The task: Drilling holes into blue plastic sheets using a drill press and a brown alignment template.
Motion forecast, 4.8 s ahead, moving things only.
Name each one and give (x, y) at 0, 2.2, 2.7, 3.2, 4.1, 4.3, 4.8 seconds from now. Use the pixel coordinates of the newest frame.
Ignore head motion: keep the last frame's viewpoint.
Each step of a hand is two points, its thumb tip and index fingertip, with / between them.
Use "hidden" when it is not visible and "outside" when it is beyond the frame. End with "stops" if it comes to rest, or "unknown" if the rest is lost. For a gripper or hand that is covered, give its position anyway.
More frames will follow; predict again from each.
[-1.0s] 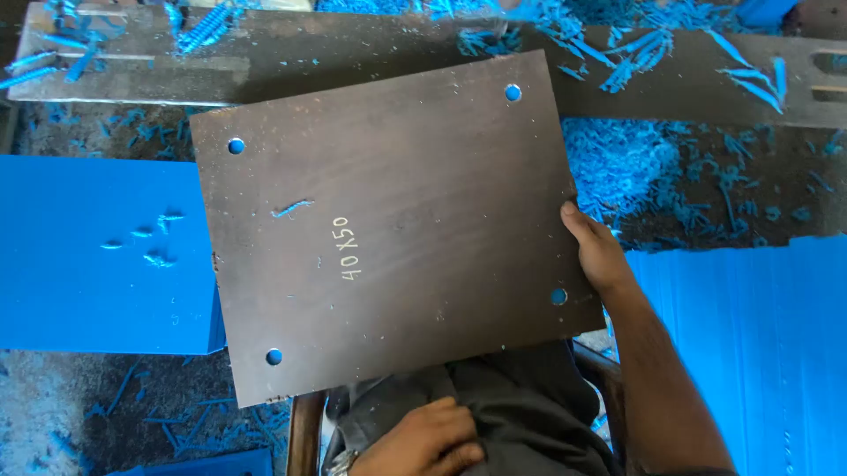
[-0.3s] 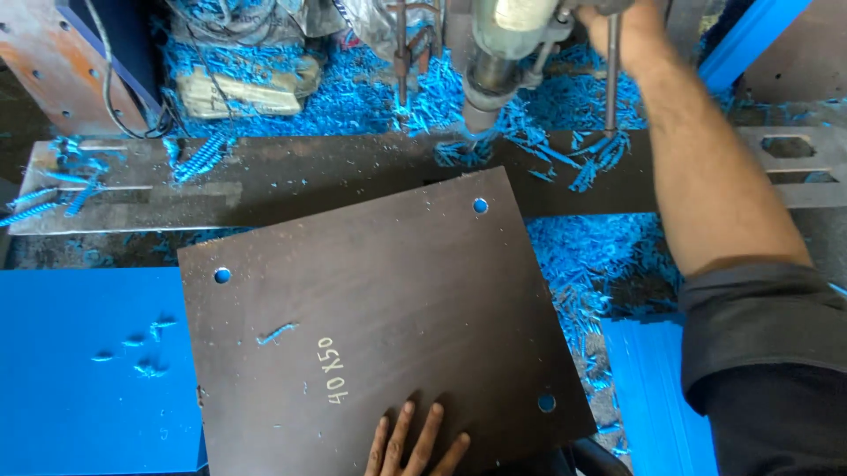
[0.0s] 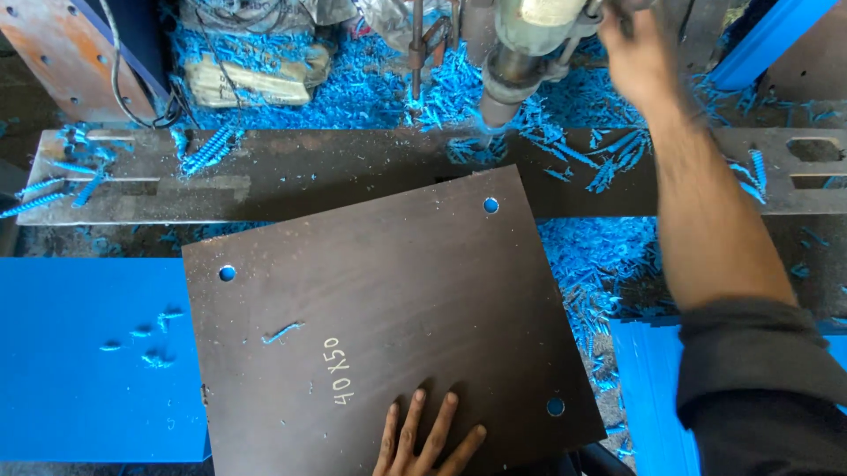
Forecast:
brown 40x50 template with blue sheets: (390, 340) (408, 262) (413, 263) (409, 270) stops
drill press feed handle: (627, 19) hidden hidden (729, 35) (645, 83) (642, 85) (634, 82)
left hand: (477, 466)/(478, 425) (453, 163)/(403, 119) (457, 164)/(406, 122) (454, 171)/(404, 127) stops

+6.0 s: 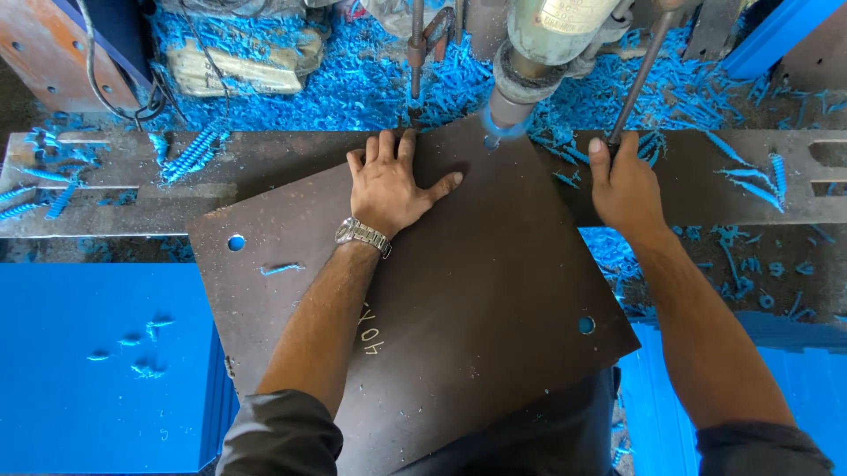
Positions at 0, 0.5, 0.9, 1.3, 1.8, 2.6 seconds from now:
drill press feed handle: (644, 73) (644, 69) (640, 69) (639, 59) (634, 53) (698, 7)
right hand: (592, 147)/(614, 151) (590, 141)/(618, 135) (589, 129)/(614, 129) (583, 120)/(615, 116) (582, 100)/(620, 91) (587, 96)/(616, 71)

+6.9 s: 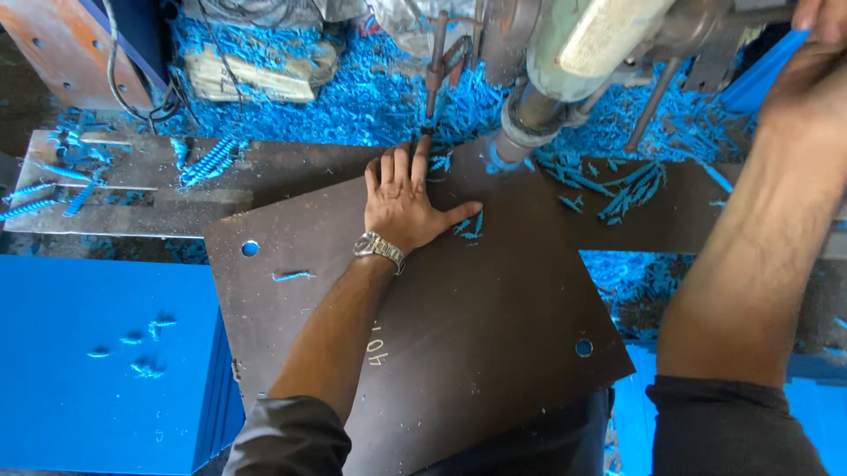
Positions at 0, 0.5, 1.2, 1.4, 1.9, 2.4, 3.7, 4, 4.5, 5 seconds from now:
brown 40x50 template with blue sheets: (417, 299) (418, 306) (417, 306) (420, 306) (421, 308) (421, 308) (424, 315) (426, 317) (426, 357) (425, 362)
drill press feed handle: (735, 19) (742, 48) (734, 58) (755, 57) (748, 68) (749, 67) (709, 118) (701, 128) (695, 104) (695, 104)
left hand: (480, 210)/(422, 134) (480, 216)/(420, 136) (484, 217)/(422, 136) (486, 220)/(423, 141) (486, 219)/(429, 156) (487, 216)/(427, 154) (487, 226)/(429, 163) (488, 226)/(428, 162) (510, 275)/(460, 197) (515, 284)/(474, 206)
right hand: (815, 37)/(804, 53) (836, 56)/(826, 88) outside/(806, 156) outside/(829, 146) outside/(824, 175) outside/(823, 168) unknown

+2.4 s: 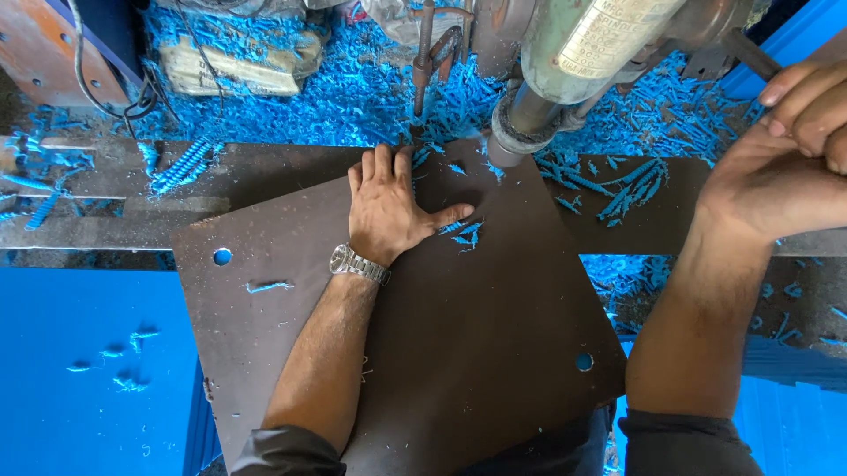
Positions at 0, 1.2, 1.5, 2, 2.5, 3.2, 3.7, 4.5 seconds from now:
brown 40x50 template with blue sheets: (404, 311) (407, 318) (409, 319) (409, 362) (408, 368) (405, 382) (418, 379) (369, 314)
drill press feed handle: (744, 50) (699, 107) (691, 118) (684, 92) stops
left hand: (470, 213)/(405, 148) (470, 222)/(408, 157) (471, 223)/(407, 157) (494, 274)/(441, 193) (500, 284)/(455, 203) (518, 306)/(488, 223) (450, 433)/(445, 363) (225, 438)/(200, 396)

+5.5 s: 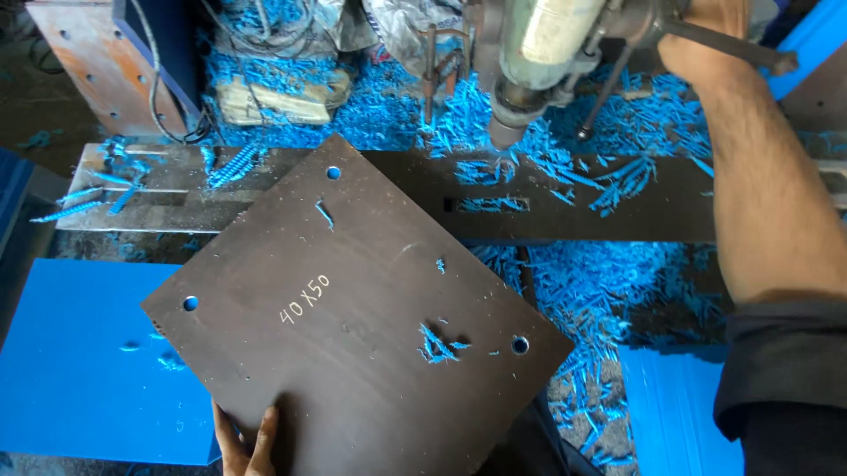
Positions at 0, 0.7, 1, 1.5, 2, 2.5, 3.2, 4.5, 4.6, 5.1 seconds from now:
brown 40x50 template with blue sheets: (355, 327) (372, 318) (401, 319) (422, 300) (432, 297) (431, 293) (439, 307) stops
drill press feed handle: (668, 26) (653, 84) (655, 84) (655, 82) (656, 84) (661, 81) (653, 78) (704, 96) (687, 102) (658, 114)
left hand: (276, 409)/(215, 388) (279, 380)/(223, 349) (300, 363)/(250, 320) (325, 312)/(283, 267) (337, 307)/(296, 256) (429, 177)/(384, 129) (440, 184)/(388, 149) (439, 193)/(382, 152) stops
right hand: (669, 22)/(676, 14) (625, 112)/(629, 129) (619, 111)/(624, 130) (618, 108)/(622, 129) (619, 107)/(623, 129) (621, 108)/(624, 126) (620, 105)/(625, 123) (742, 179)/(750, 159) (700, 190)/(709, 171) (623, 196)/(634, 186)

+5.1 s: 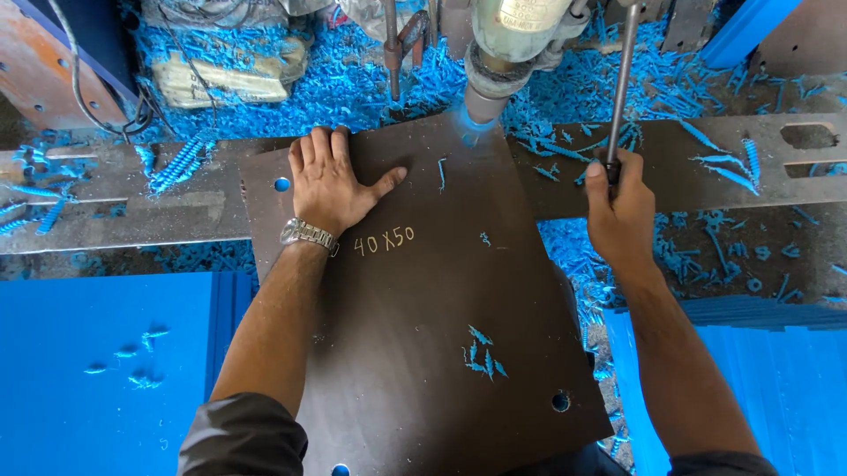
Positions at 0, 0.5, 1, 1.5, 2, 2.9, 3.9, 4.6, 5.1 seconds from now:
brown 40x50 template with blue sheets: (413, 295) (413, 294) (412, 295) (413, 295) (414, 296) (412, 302) (415, 303) (408, 311) (424, 302)
drill press feed handle: (623, 79) (614, 79) (612, 72) (607, 72) (605, 74) (597, 59) (604, 52) (589, 55) (596, 83)
left hand: (404, 173)/(337, 128) (404, 174)/(337, 128) (404, 175)/(337, 128) (405, 178)/(338, 132) (406, 176)/(342, 129) (402, 181)/(338, 134) (405, 181)/(341, 135) (406, 192)/(344, 146) (403, 205)/(339, 160)
right hand: (592, 168)/(603, 156) (583, 158)/(589, 146) (576, 149)/(584, 141) (571, 146)/(576, 137) (567, 138)/(580, 132) (553, 136)/(573, 128) (554, 103)/(577, 104) (551, 100)/(580, 89) (550, 112)/(576, 89)

